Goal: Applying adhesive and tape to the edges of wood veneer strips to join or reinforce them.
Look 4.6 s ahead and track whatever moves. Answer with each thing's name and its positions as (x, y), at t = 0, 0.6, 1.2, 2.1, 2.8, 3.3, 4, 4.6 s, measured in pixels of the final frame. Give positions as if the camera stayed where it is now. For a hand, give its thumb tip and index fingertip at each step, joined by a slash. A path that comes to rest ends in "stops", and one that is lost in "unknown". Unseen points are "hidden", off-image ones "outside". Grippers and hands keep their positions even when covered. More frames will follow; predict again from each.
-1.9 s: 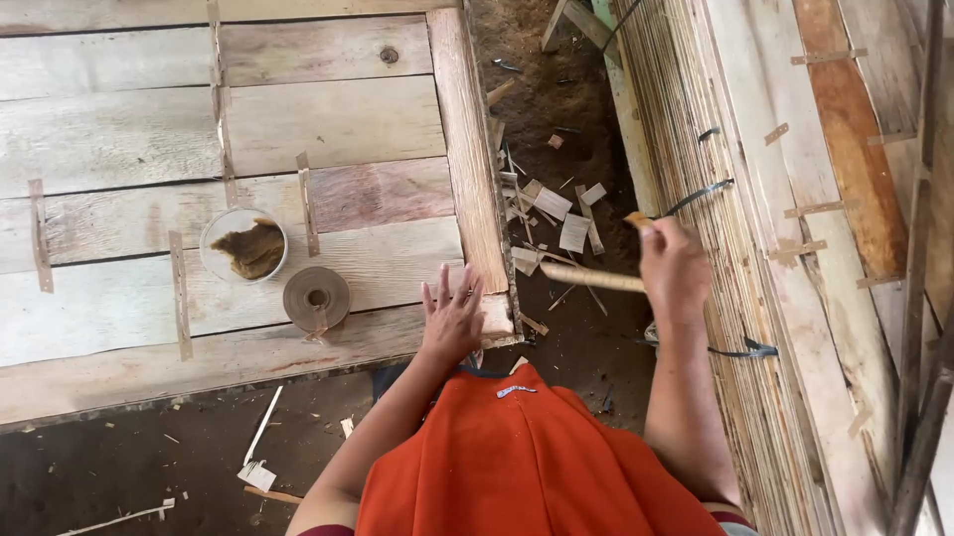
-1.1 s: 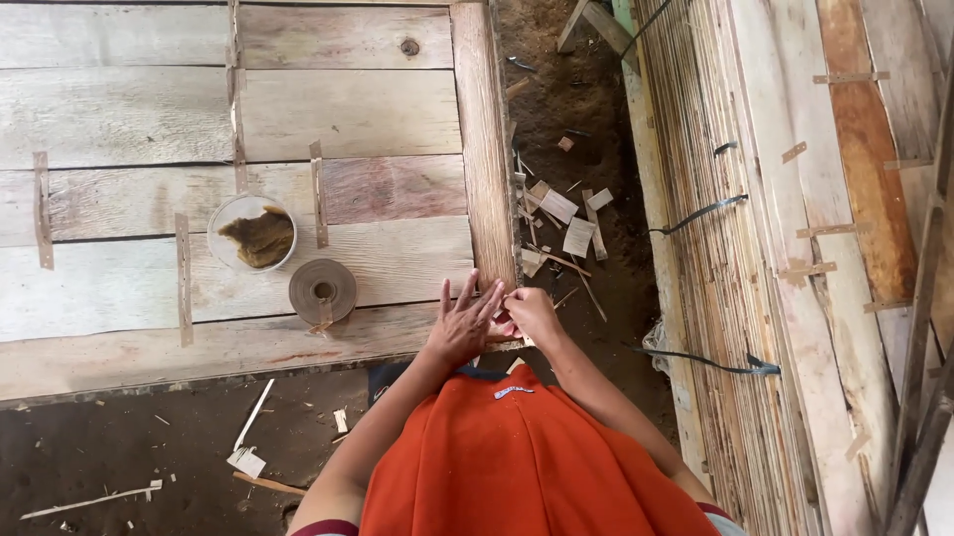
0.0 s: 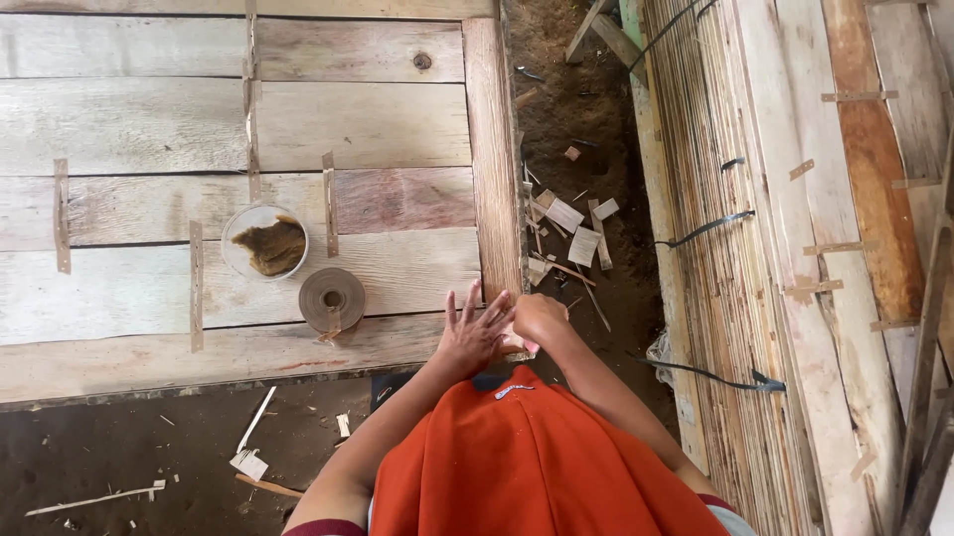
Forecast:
perforated brown paper tape strip: (513, 316) (526, 312) (521, 359) (508, 360) (509, 361) (510, 361) (517, 362) (503, 344)
short piece of brown paper tape: hidden hidden (521, 317) (499, 323) (498, 323) (498, 323) (503, 317) hidden
left hand: (505, 339)/(516, 311) (517, 359)/(522, 324) (516, 339)/(516, 321) (494, 333)/(489, 340) (494, 341)/(493, 344) stops
right hand: (515, 315)/(521, 330) (538, 308)/(536, 308) (529, 286)/(529, 287) (506, 301)/(531, 279) (499, 309)/(527, 276) (502, 307)/(532, 272) (526, 282)/(542, 259) (472, 269)/(469, 250)

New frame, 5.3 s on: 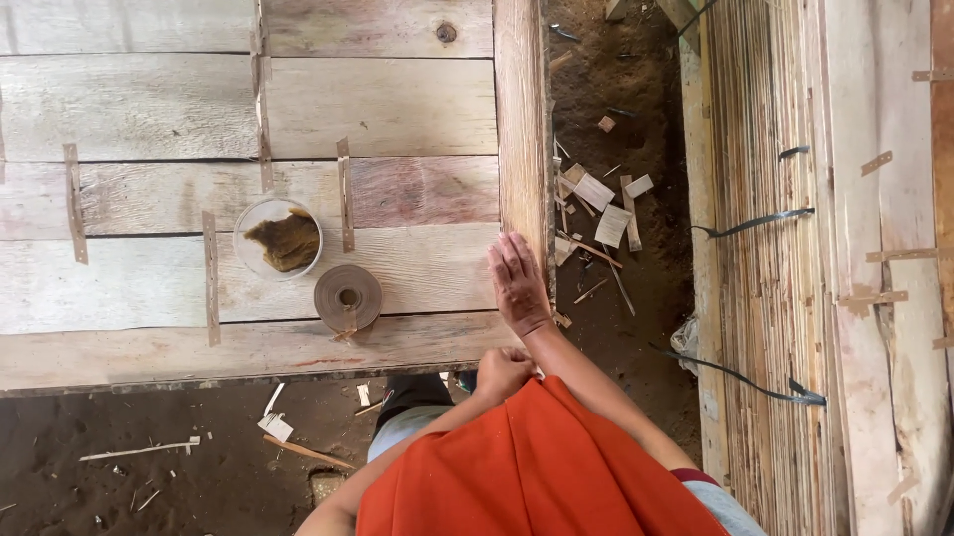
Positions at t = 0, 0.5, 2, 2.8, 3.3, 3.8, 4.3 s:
perforated brown paper tape strip: (558, 319) hidden (527, 312) (388, 253) (263, 247) (217, 237) (224, 226)
left hand: (533, 366)/(533, 366) (510, 331)/(509, 333) (533, 294)/(534, 274) (316, 237)/(316, 230) (227, 255)/(226, 238) (149, 225)/(151, 215) (164, 231)/(151, 219)
right hand: (488, 265)/(488, 246) (539, 258)/(539, 240) (560, 248)/(531, 253) (449, 275)/(450, 278) (300, 259)/(275, 227) (272, 289)/(271, 235) (273, 215)/(263, 176)

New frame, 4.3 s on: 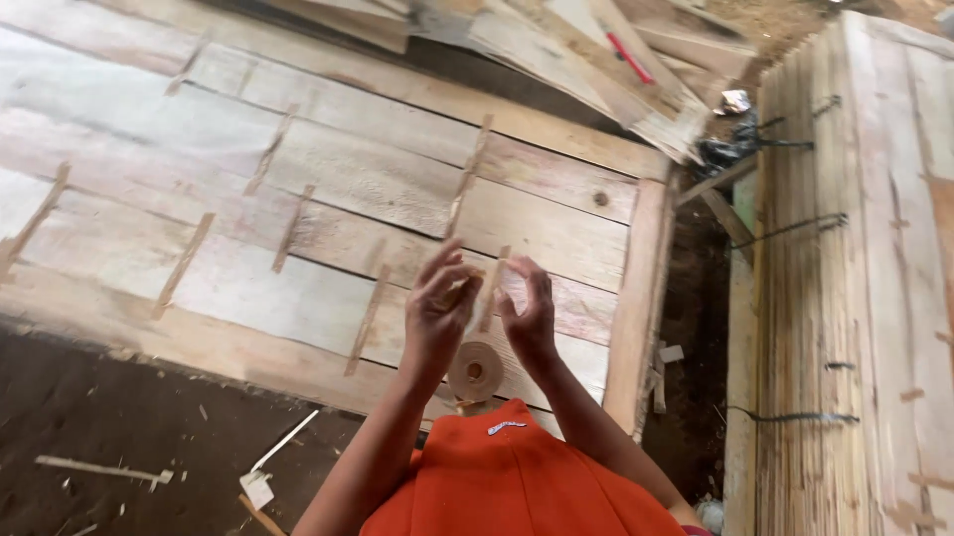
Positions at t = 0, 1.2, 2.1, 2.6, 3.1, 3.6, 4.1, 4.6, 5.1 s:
perforated brown paper tape strip: (489, 290) (687, 259) (662, 184) (662, 186) (659, 195) hidden hidden hidden hidden
short piece of brown paper tape: hidden hidden hidden hidden hidden (673, 193) (684, 181) (652, 195) (642, 202)
left hand: (481, 283)/(481, 274) (650, 221)/(641, 187) (650, 201)/(666, 169) (653, 198)/(662, 176) (661, 196)/(663, 183) (660, 206)/(667, 190) (698, 173)/(693, 155) (645, 195)/(649, 182) (629, 209)/(639, 201)
right hand: (498, 291)/(508, 264) (698, 207)/(688, 215) (662, 184)/(657, 196) (668, 187)/(664, 199) (661, 188)/(660, 208) (700, 169)/(694, 169) (715, 152)/(713, 148) (676, 170)/(678, 164) (661, 175)/(665, 172)

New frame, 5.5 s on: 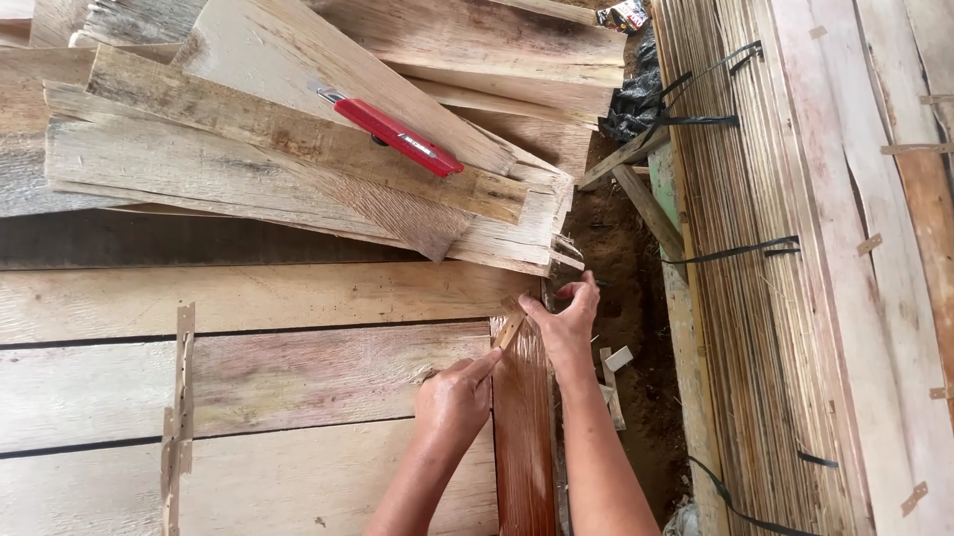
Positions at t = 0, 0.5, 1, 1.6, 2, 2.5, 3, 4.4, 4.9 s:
left hand: (484, 373)/(498, 352) (482, 379)/(491, 344) (499, 412)/(531, 380) (513, 376)/(508, 329) (517, 354)/(505, 319) (511, 372)/(503, 337) (518, 370)/(508, 334) (517, 384)/(500, 342) outside/(450, 470)
right hand: (522, 296)/(560, 291) (504, 319)/(557, 280) (494, 331)/(571, 277) (503, 306)/(576, 266) (519, 293)/(579, 265) (512, 312)/(572, 264) (501, 307)/(567, 271) (549, 331)/(573, 303) outside

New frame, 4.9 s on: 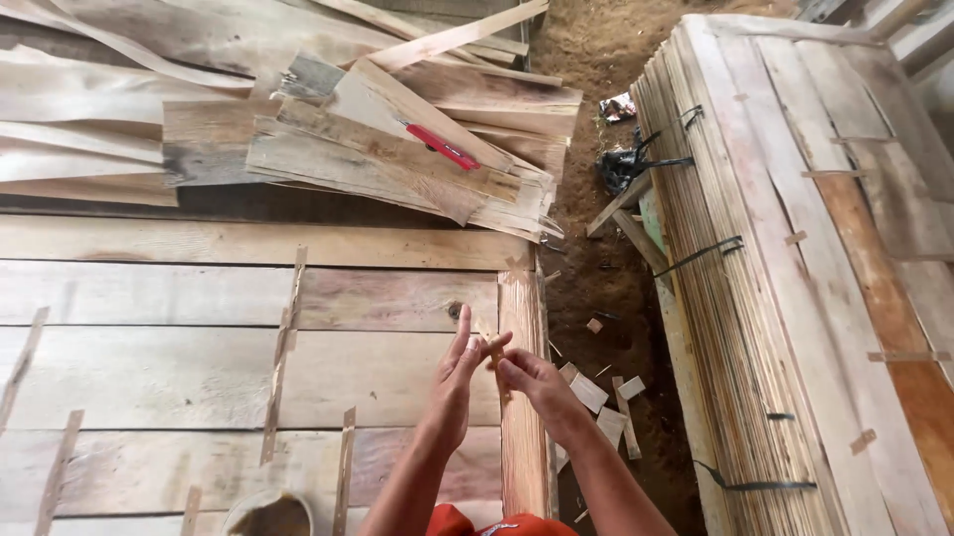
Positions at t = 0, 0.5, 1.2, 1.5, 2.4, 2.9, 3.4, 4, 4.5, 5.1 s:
perforated brown paper tape strip: (496, 362) (476, 377) (493, 340) (495, 307) (495, 295) (494, 295) (495, 301) (500, 291) stops
left hand: (476, 338)/(463, 307) (448, 410)/(480, 370) (479, 306)/(482, 307) (493, 270)/(493, 272) (496, 264)/(493, 264) (500, 273)/(503, 259) (500, 288)/(503, 264) (506, 298)/(495, 251) (496, 304)/(490, 251) (498, 303)/(491, 250)
right hand: (498, 363)/(486, 368) (490, 409)/(495, 424) (502, 377)/(490, 373) (494, 331)/(497, 339) (497, 306)/(507, 310) (498, 307)/(507, 311) (494, 309)/(503, 314) (510, 278)/(543, 259) (501, 279)/(552, 232) (507, 266)/(564, 221)

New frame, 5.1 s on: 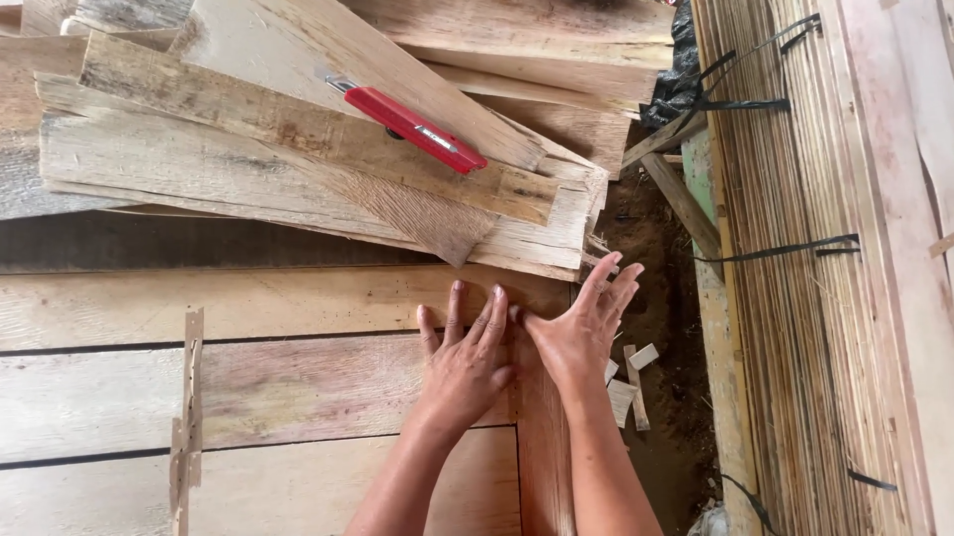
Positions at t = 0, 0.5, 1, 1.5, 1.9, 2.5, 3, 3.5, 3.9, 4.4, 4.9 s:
left hand: (513, 376)/(502, 293) (515, 377)/(503, 289) (515, 373)/(512, 312) (521, 347)/(516, 311) (521, 356)/(515, 313) (512, 360)/(499, 289) (514, 363)/(499, 292) (512, 363)/(499, 292) (512, 362)/(501, 291) (508, 336)/(515, 306) (520, 344)/(512, 306)
right hand: (528, 318)/(621, 250) (524, 320)/(606, 246) (511, 333)/(587, 254) (504, 368)/(572, 291) (502, 416)/(557, 336) (504, 341)/(590, 253) (514, 340)/(594, 257) (522, 331)/(601, 257) (521, 303)/(613, 233) (512, 345)/(578, 276) (504, 402)/(557, 326)

